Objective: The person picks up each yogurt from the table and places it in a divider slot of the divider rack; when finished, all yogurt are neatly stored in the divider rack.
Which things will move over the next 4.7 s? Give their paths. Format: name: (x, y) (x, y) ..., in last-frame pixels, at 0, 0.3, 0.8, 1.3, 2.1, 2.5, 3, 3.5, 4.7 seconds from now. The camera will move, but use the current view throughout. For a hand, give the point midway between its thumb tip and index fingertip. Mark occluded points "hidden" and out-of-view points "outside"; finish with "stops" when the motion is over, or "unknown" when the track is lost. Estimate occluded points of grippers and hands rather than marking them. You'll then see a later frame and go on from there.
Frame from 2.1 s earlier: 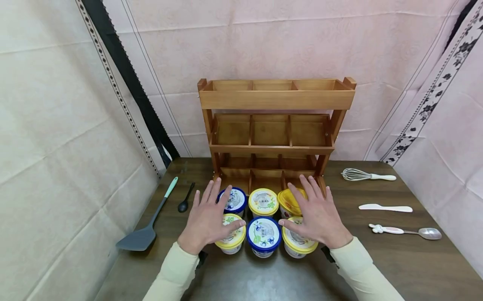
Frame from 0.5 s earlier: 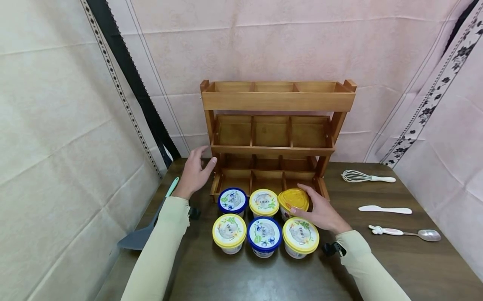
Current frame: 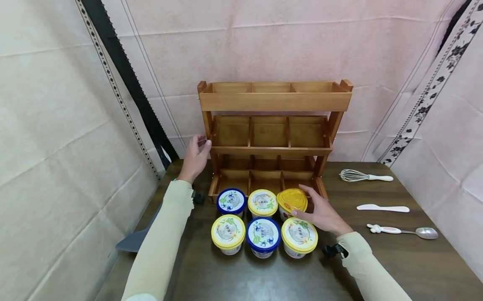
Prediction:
yogurt cup with golden lid: (291, 204) (292, 204) (293, 204) (292, 204) (307, 196) (309, 186) (308, 177) (307, 180) (304, 181)
right hand: (294, 200) (295, 201) (296, 201) (295, 201) (312, 190) (314, 180) (315, 172) stops

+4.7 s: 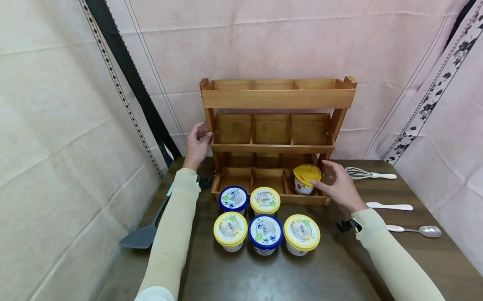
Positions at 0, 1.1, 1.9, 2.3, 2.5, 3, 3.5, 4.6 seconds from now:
yogurt cup with yellow-rimmed lid: (265, 201) (265, 201) (265, 202) (265, 202) (266, 201) (265, 191) (267, 178) (266, 177)
right hand: (315, 171) (277, 182) (268, 199) (267, 199) (267, 198) (268, 186) (271, 174) (267, 174)

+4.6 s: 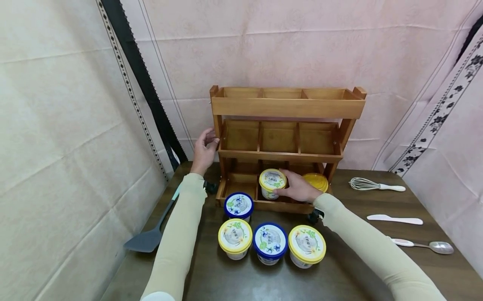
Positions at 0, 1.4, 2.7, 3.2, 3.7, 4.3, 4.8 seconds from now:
yogurt cup with blue-rimmed lid: (239, 207) (239, 207) (239, 207) (238, 207) (237, 206) (236, 199) (237, 187)
right hand: (273, 181) (269, 176) (237, 200) (237, 203) (237, 203) (238, 193) (239, 182)

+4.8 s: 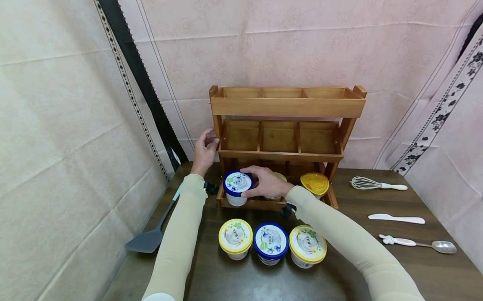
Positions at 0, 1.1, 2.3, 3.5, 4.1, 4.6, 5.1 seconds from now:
right hand: (239, 182) (240, 177) (239, 182) (249, 176) (279, 180) (300, 193) (308, 213)

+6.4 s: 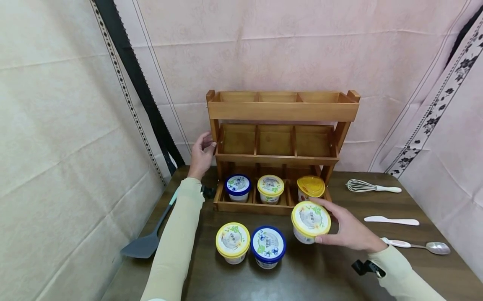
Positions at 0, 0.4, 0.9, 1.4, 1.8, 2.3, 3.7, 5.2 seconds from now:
yogurt cup with yellow-rimmed lid: (310, 222) (316, 188) (322, 160) (324, 145) (324, 140) (323, 140) (319, 141) (319, 141)
right hand: (310, 217) (318, 186) (325, 160) (327, 147) (327, 141) (326, 138) (325, 138) (291, 174)

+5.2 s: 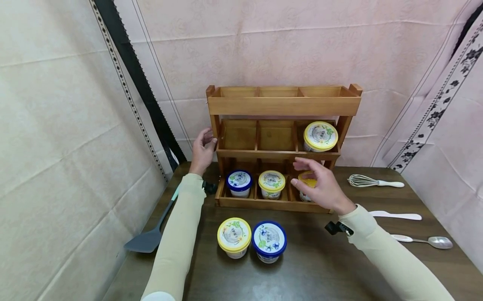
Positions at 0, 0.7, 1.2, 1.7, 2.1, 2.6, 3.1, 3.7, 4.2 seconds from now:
yogurt cup with blue-rimmed lid: (269, 241) (269, 241) (269, 241) (269, 242) (269, 241) (272, 228) (275, 205) (280, 170) (282, 148)
right hand: (292, 170) (273, 210) (268, 228) (268, 235) (269, 236) (273, 224) (277, 202) (282, 169) (284, 148)

